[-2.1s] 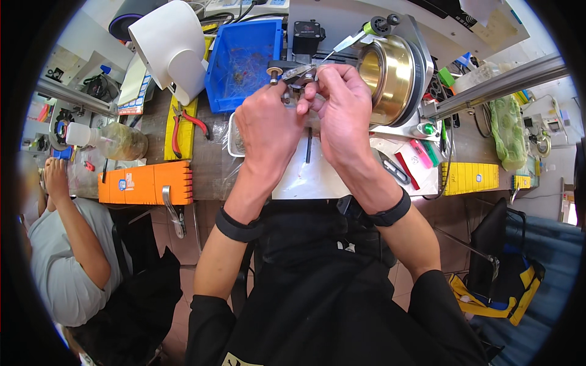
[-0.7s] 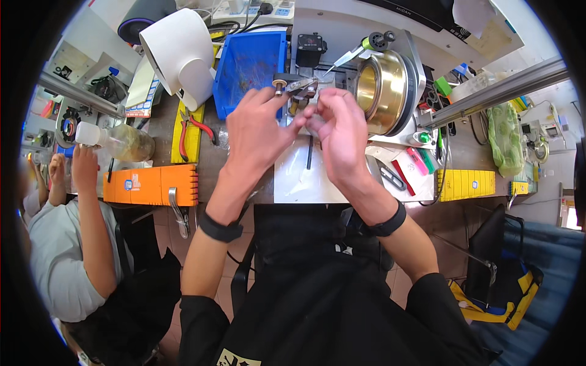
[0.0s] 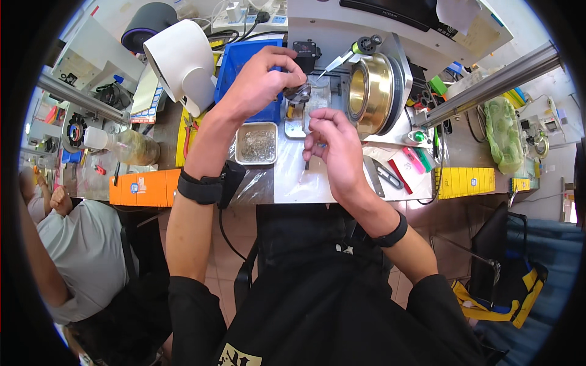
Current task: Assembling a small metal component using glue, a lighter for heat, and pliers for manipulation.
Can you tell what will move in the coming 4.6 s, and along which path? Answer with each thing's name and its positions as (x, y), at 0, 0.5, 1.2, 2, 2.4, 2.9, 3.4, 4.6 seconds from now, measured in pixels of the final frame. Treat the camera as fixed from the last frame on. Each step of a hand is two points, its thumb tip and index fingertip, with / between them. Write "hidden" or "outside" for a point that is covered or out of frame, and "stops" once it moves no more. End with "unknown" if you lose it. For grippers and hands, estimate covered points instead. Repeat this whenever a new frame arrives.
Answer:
left hand: (300, 76)/(301, 80) (305, 93)/(301, 86) (358, 14)/(365, 31) (359, 22)/(361, 38) (309, 79)/(316, 69) (288, 62)/(300, 54) (305, 79)/(310, 70) (314, 41)/(319, 39)
right hand: (315, 120)/(310, 115) (320, 89)/(309, 91) (317, 93)/(310, 99) (311, 94)/(309, 99) (314, 76)/(311, 80) (313, 103)/(315, 80) (317, 85)/(311, 85) (316, 94)/(310, 97)

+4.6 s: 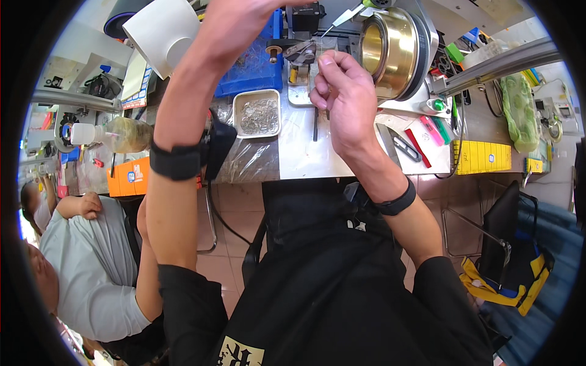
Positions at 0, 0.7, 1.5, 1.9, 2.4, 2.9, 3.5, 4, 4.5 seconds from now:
thin blue brush: hidden hidden hidden hidden (348, 125) (348, 125) (347, 127) (350, 125) (342, 114)
left hand: outside outside (308, 42)/(323, 33) (319, 61)/(327, 54) (299, 73)/(324, 65) (298, 70)/(324, 66) (305, 72)/(322, 62) stops
right hand: (325, 55)/(318, 59) (321, 60)/(317, 66) (318, 40)/(312, 38) (318, 108)/(317, 102) (355, 148)/(354, 142) (361, 146)/(358, 139) (364, 148)/(346, 130) (346, 128)/(346, 103) (349, 127)/(341, 102)

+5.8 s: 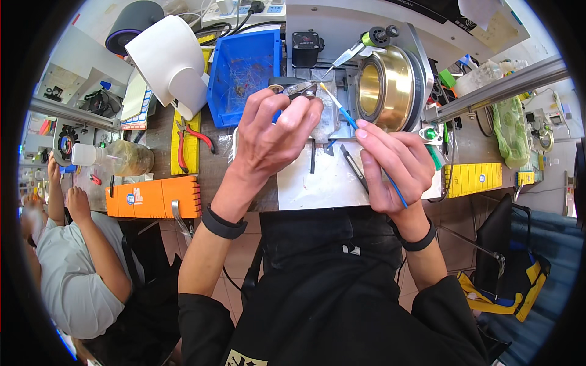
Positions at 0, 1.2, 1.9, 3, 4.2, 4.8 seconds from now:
thin blue brush: (365, 139) (341, 158) stops
left hand: (298, 109)/(322, 105) (301, 105)/(319, 103) (301, 104)/(318, 102) (303, 104)/(317, 103) (298, 103)/(315, 101) (295, 80)/(296, 74)
right hand: (371, 147)/(364, 131) (404, 162)/(403, 144) (427, 157)/(439, 138) (423, 155)/(434, 134) stops

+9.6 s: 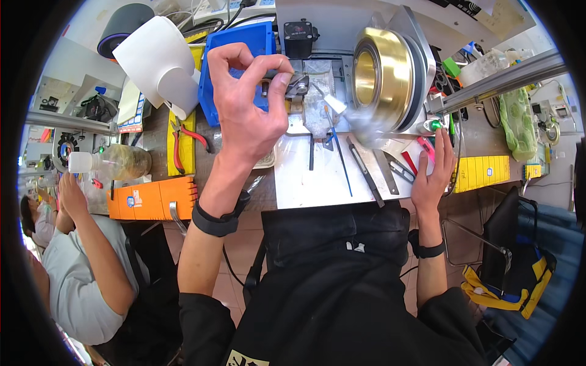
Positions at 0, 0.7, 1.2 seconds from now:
left hand: (286, 78)/(283, 71) (287, 95)/(303, 72) (282, 102)/(306, 73)

